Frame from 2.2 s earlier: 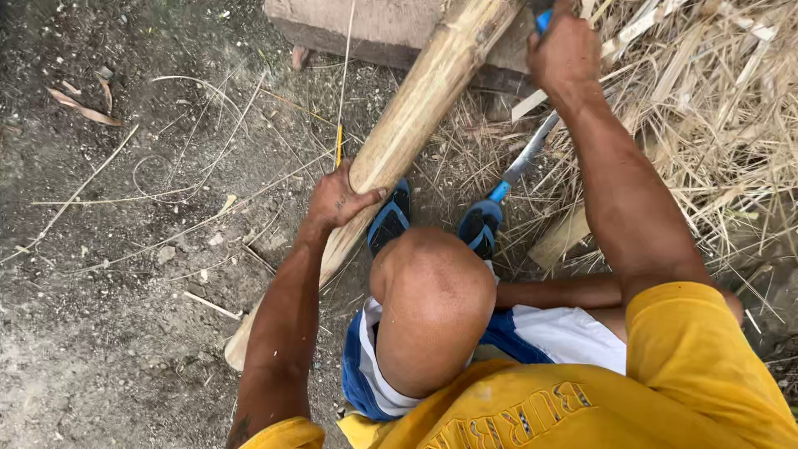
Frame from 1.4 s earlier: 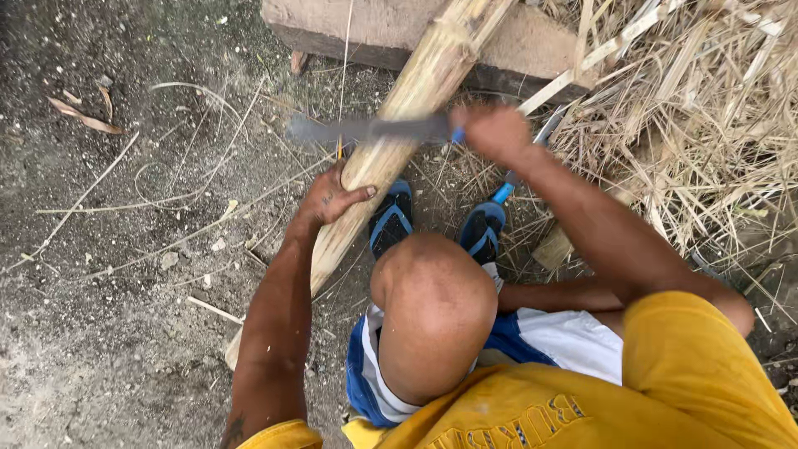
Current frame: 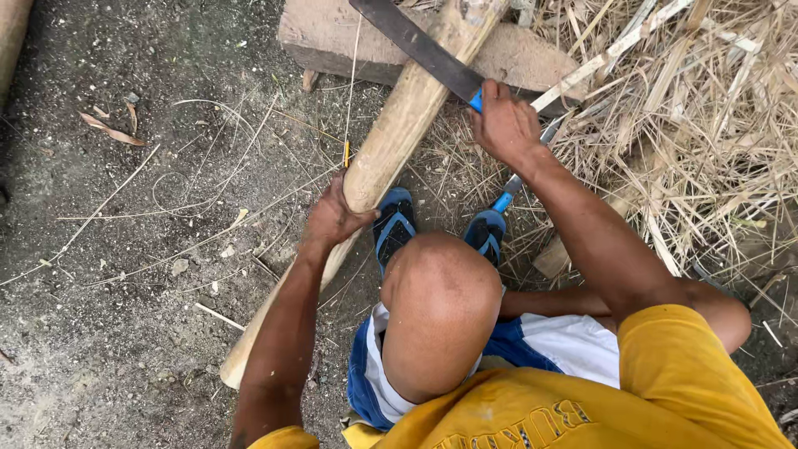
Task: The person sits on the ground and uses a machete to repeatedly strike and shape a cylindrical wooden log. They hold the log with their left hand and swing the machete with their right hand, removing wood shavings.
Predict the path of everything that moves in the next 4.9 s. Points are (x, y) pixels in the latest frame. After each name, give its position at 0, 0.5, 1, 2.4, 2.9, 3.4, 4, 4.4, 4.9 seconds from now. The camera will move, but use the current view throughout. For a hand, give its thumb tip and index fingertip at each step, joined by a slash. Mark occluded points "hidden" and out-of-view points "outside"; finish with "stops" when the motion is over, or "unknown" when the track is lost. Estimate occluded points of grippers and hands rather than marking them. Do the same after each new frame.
left hand: (374, 215)/(341, 169) (386, 216)/(344, 176) (384, 212)/(343, 177) (376, 215)/(341, 184) (390, 212)/(343, 172) (391, 216)/(349, 178) (378, 210)/(336, 163) stops
right hand: (473, 110)/(490, 93) (494, 80)/(510, 54) (480, 99)/(485, 78) (466, 129)/(457, 116) (459, 162)/(450, 143) (502, 123)/(500, 105) (449, 94)/(476, 72) (437, 161)/(437, 147) (486, 115)/(494, 109)

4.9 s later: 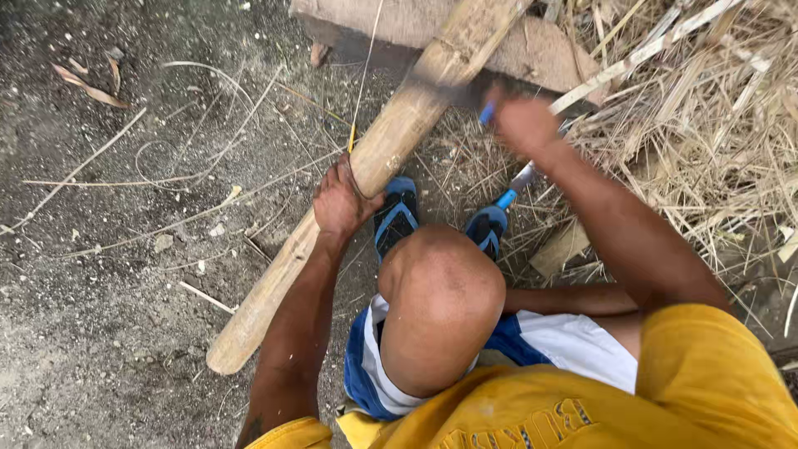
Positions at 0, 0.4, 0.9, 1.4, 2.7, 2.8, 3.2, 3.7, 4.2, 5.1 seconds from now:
left hand: (381, 196)/(339, 152) (381, 195)/(339, 154) (382, 195)/(340, 152) (381, 191)/(340, 154) (383, 200)/(350, 165) (385, 202)/(351, 169) (391, 203)/(349, 163) (390, 201)/(352, 165) (390, 207)/(350, 165) (367, 208)/(339, 166)
right hand: (500, 114)/(508, 110) (461, 133)/(461, 118) (510, 116)/(511, 91) (475, 130)/(477, 117) (502, 147)/(499, 137) (532, 111)/(536, 94) (461, 155)/(469, 149) (503, 130)/(503, 104) (563, 65)/(578, 51) (488, 115)/(509, 86)

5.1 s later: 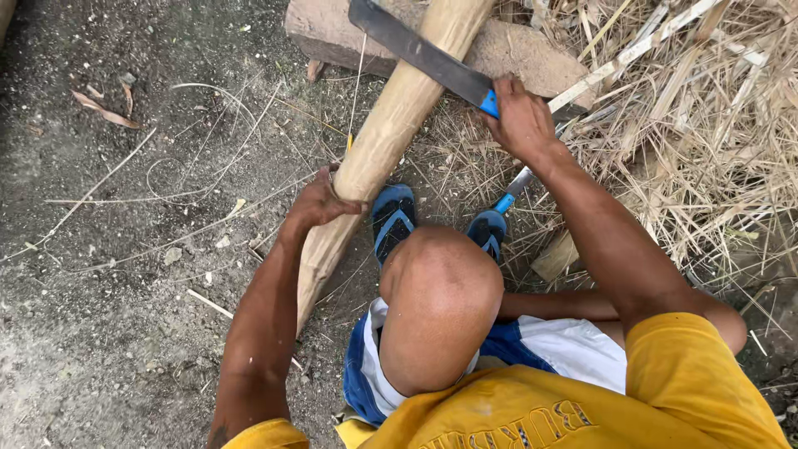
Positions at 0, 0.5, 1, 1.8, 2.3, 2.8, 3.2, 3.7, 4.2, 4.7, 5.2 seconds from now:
left hand: (367, 213)/(340, 174) (382, 210)/(341, 173) (379, 211)/(342, 180) (375, 212)/(342, 179) (375, 210)/(340, 182) (366, 205)/(323, 167) (371, 205)/(339, 169) (374, 205)/(333, 169) (373, 208)/(333, 172) (382, 212)/(337, 173) (409, 183)/(374, 124)
right hand: (480, 115)/(499, 86) (449, 152)/(451, 134) (451, 160)/(441, 139) (501, 79)/(506, 60) (478, 135)/(477, 123) (505, 111)/(518, 91) (440, 159)/(433, 143) (447, 166)/(444, 155) (507, 92)/(519, 78) (485, 89)/(491, 74) (574, 85)/(604, 60)

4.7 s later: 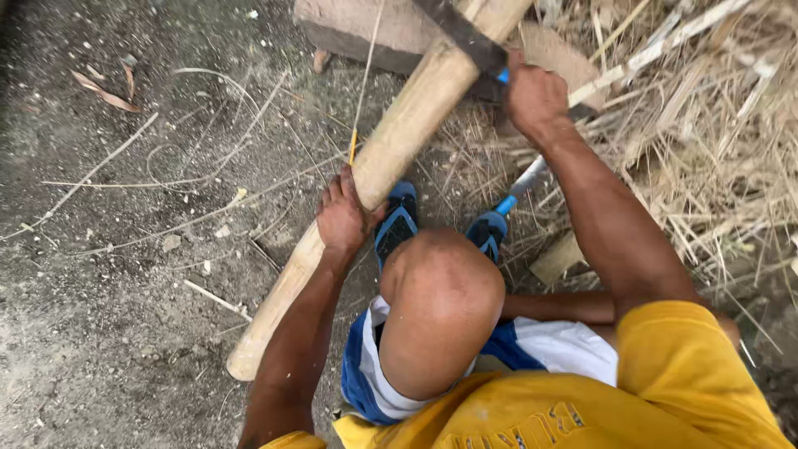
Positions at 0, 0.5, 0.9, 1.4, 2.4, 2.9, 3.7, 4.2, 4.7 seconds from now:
left hand: (389, 208)/(346, 167) (417, 179)/(385, 119) (419, 123)/(395, 50) (396, 165)/(361, 94) (388, 204)/(366, 162) (394, 208)/(364, 164) (399, 215)/(365, 161) (403, 215)/(366, 163) (392, 214)/(369, 171)
right hand: (497, 89)/(503, 73) (586, 87)/(616, 63) (505, 140)/(516, 130) (510, 141)/(525, 123) (511, 112)/(518, 94) (563, 80)/(560, 57) (686, 29)/(701, 5) (556, 95)/(558, 72) (587, 99)/(596, 78)

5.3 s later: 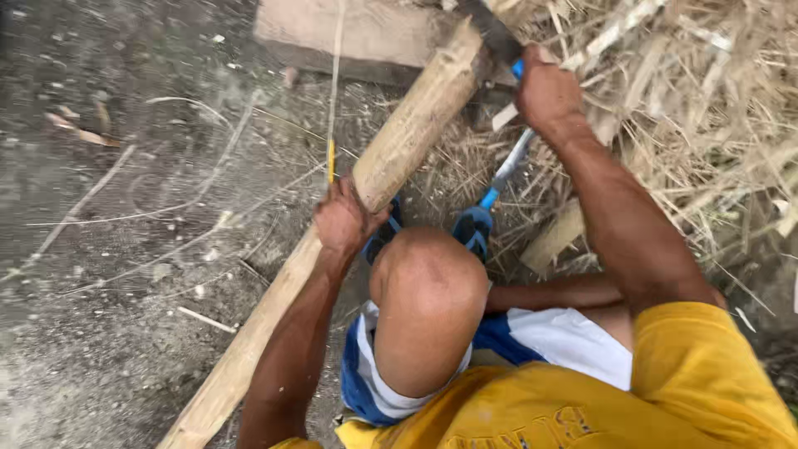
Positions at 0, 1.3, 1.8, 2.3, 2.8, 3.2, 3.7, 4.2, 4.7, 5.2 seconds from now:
left hand: (384, 207)/(340, 168) (374, 201)/(339, 169) (368, 199)/(338, 165) (373, 205)/(354, 174) (398, 209)/(354, 157) (393, 208)/(352, 161) (391, 203)/(352, 167) (385, 203)/(353, 179) (376, 202)/(353, 167) (377, 202)/(363, 165)
right hand: (528, 86)/(530, 63) (446, 159)/(446, 141) (464, 142)/(463, 130) (528, 91)/(537, 74) (473, 142)/(470, 114) (532, 89)/(534, 78) (514, 91)/(523, 84) (494, 107)/(502, 88) (484, 130)/(491, 94) (492, 136)/(494, 109)

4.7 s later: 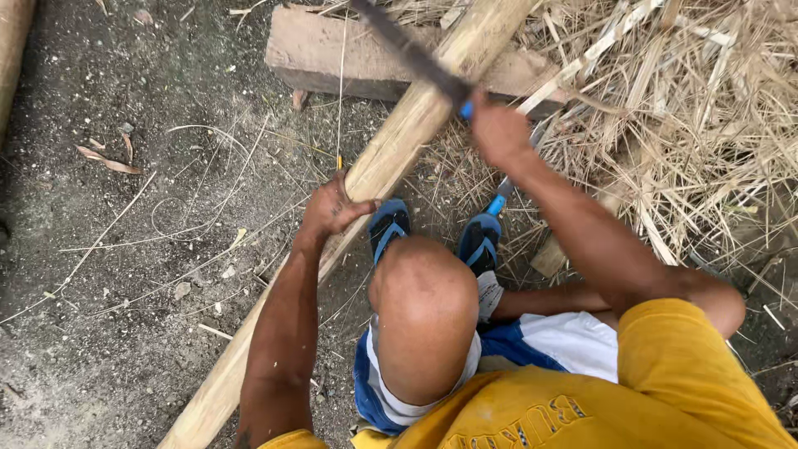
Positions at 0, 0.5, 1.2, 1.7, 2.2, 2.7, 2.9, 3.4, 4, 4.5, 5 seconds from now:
left hand: (375, 209)/(352, 176) (376, 209)/(362, 173) (391, 211)/(350, 187) (384, 211)/(351, 185) (372, 212)/(350, 187) (383, 218)/(352, 179) (395, 220)/(351, 176) (385, 214)/(344, 184) (376, 217)/(341, 184) (371, 214)/(323, 171) (373, 210)/(326, 171)
right hand: (479, 134)/(485, 98) (488, 139)/(488, 113) (451, 168)/(453, 152) (455, 168)/(453, 152) (455, 159)/(450, 141) (506, 99)/(512, 79) (475, 140)/(473, 108) (485, 120)/(486, 96) (442, 173)/(437, 158) (473, 102)/(473, 82) (498, 63)/(505, 46)

